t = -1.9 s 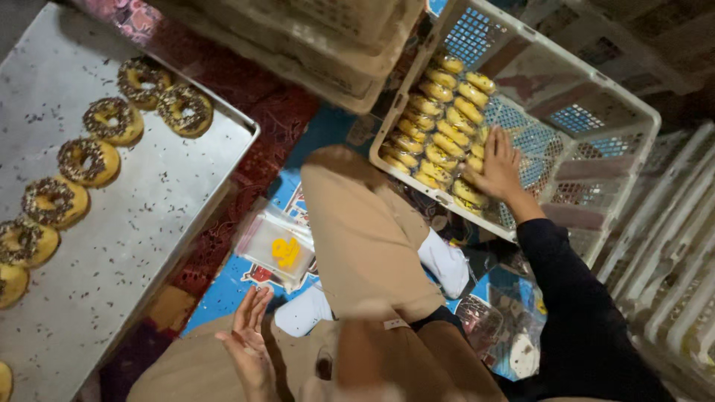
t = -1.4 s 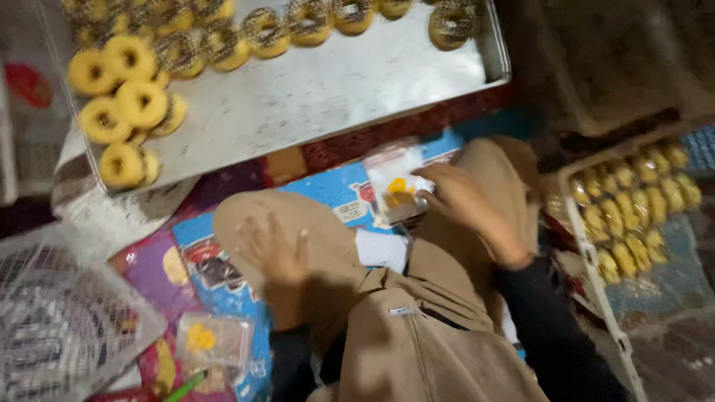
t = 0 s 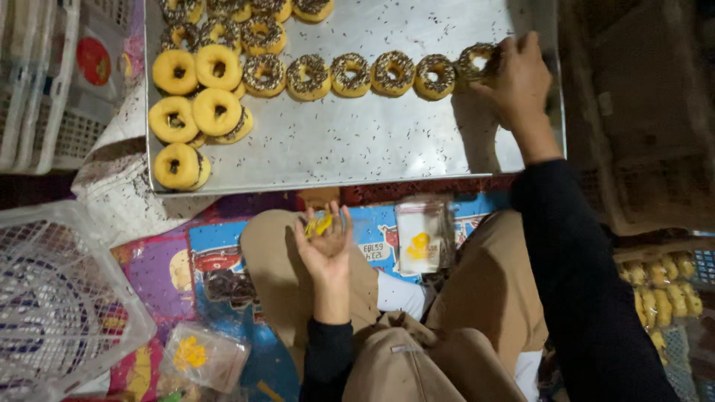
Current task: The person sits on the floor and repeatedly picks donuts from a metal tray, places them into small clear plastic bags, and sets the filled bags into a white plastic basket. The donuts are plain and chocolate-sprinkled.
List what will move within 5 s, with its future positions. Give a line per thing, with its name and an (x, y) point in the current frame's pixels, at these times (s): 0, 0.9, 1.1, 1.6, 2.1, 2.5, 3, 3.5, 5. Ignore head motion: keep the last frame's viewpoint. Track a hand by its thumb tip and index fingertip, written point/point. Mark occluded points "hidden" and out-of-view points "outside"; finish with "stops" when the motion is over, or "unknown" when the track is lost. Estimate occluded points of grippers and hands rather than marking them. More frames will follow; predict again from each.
chocolate-sprinkled donut: (480, 64) (376, 251) (392, 269) (454, 335) (453, 360) (446, 333) (359, 293) (353, 234) (372, 208)
small clear plastic bag with yellow logo: (321, 224) (371, 226) (388, 251) (439, 296) (435, 319) (433, 307) (355, 275) (350, 236) (371, 209)
small clear plastic bag with yellow logo: hidden hidden hidden hidden hidden hidden (427, 239) (425, 232) (337, 222)
left hand: (297, 223)/(309, 208) (365, 238)/(379, 196) (389, 260)/(391, 222) (441, 325)/(437, 322) (432, 351)/(436, 356) (434, 347)/(438, 334) (333, 238)/(328, 245) (333, 230)/(325, 235) (319, 210)/(331, 207)
right hand: (475, 85)/(505, 43) (412, 260)/(415, 251) (439, 280)/(443, 267) (476, 322)/(466, 305) (453, 376)/(451, 351) (446, 346)/(438, 349) (377, 260)/(371, 243) (416, 231)/(420, 221) (432, 151)/(452, 119)

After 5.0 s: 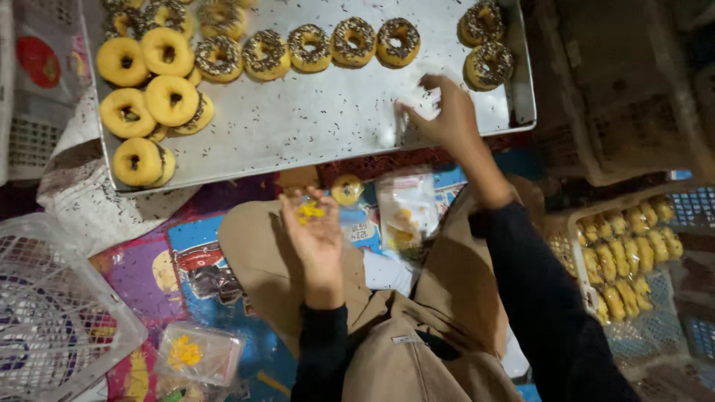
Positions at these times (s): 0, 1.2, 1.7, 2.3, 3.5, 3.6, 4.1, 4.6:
chocolate-sprinkled donut: (398, 42) (390, 266) (402, 292) (383, 277) (313, 242) (337, 213) (350, 189) (350, 189)
small clear plastic bag with yellow logo: (309, 208) (387, 246) (395, 272) (382, 266) (313, 242) (336, 215) (350, 191) (350, 191)
small clear plastic bag with yellow logo: hidden hidden hidden hidden (407, 213) (407, 213) (412, 229) (322, 193)
left hand: (290, 197)/(303, 193) (352, 243)/(345, 216) (408, 306)/(406, 307) (393, 309)/(389, 310) (301, 242)/(298, 245) (319, 215)/(313, 218) (415, 217)/(410, 202) (295, 189)/(310, 184)
right hand: (395, 126)/(411, 92) (404, 274)/(396, 266) (427, 314)/(424, 295) (427, 324)/(420, 309) (375, 225)/(381, 227) (403, 217)/(406, 211) (423, 239)/(412, 225) (467, 130)/(487, 90)

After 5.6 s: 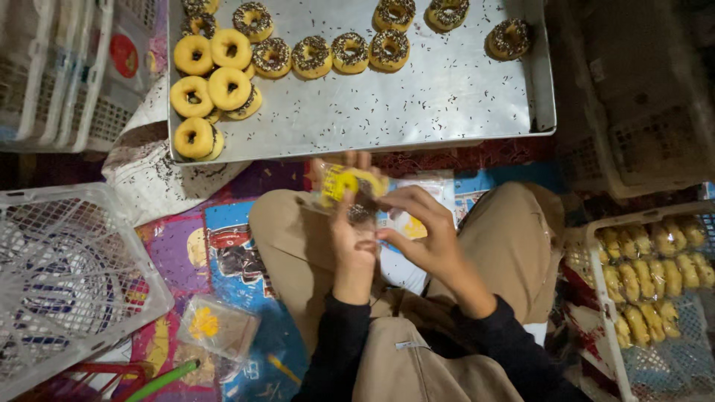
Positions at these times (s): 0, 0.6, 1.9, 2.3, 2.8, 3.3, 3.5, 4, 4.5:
chocolate-sprinkled donut: (373, 182) (373, 182) (373, 182) (498, 217) outside hidden hidden hidden hidden
chocolate-sprinkled donut: (362, 205) (403, 248) (356, 198) (376, 194) outside hidden hidden hidden hidden
small clear plastic bag with yellow logo: (373, 185) (373, 185) (373, 185) (495, 218) outside hidden hidden hidden hidden
small clear plastic bag with yellow logo: (349, 188) (404, 248) (356, 203) (373, 198) outside hidden hidden hidden hidden
left hand: (345, 196)/(328, 165) (398, 281)/(393, 273) (347, 204)/(337, 211) (372, 179)/(370, 197) (513, 255)/(514, 218) (418, 225)/(403, 202) (363, 220)/(335, 201) (385, 226)/(368, 203) (414, 207)/(395, 197)
right hand: (380, 223)/(384, 194) (433, 281)/(415, 259) (366, 211)/(373, 222) (378, 195)/(385, 192) (689, 298)/outside outside (614, 252)/(618, 235) (422, 216)/(424, 200) (419, 209)/(420, 205)

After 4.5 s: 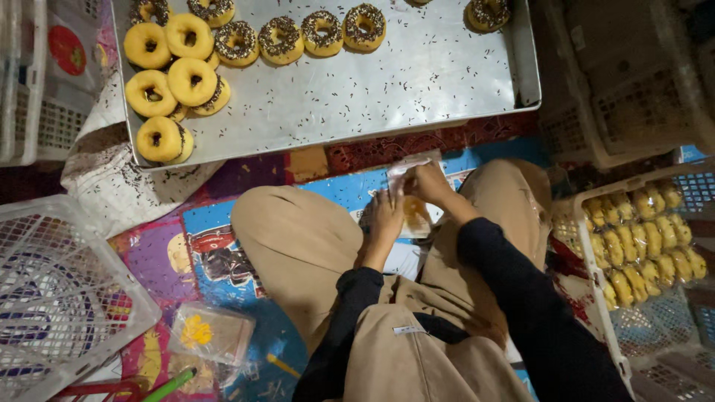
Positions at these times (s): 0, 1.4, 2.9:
chocolate-sprinkled donut: (363, 27) (361, 197) (387, 230)
small clear plastic bag with yellow logo: (413, 198) (333, 194) (395, 245)
left hand: (400, 192)/(379, 183) (295, 192)/(306, 168) (413, 270)/(410, 267)
right hand: (404, 193)/(405, 189) (366, 216)/(376, 181) (435, 279)/(423, 258)

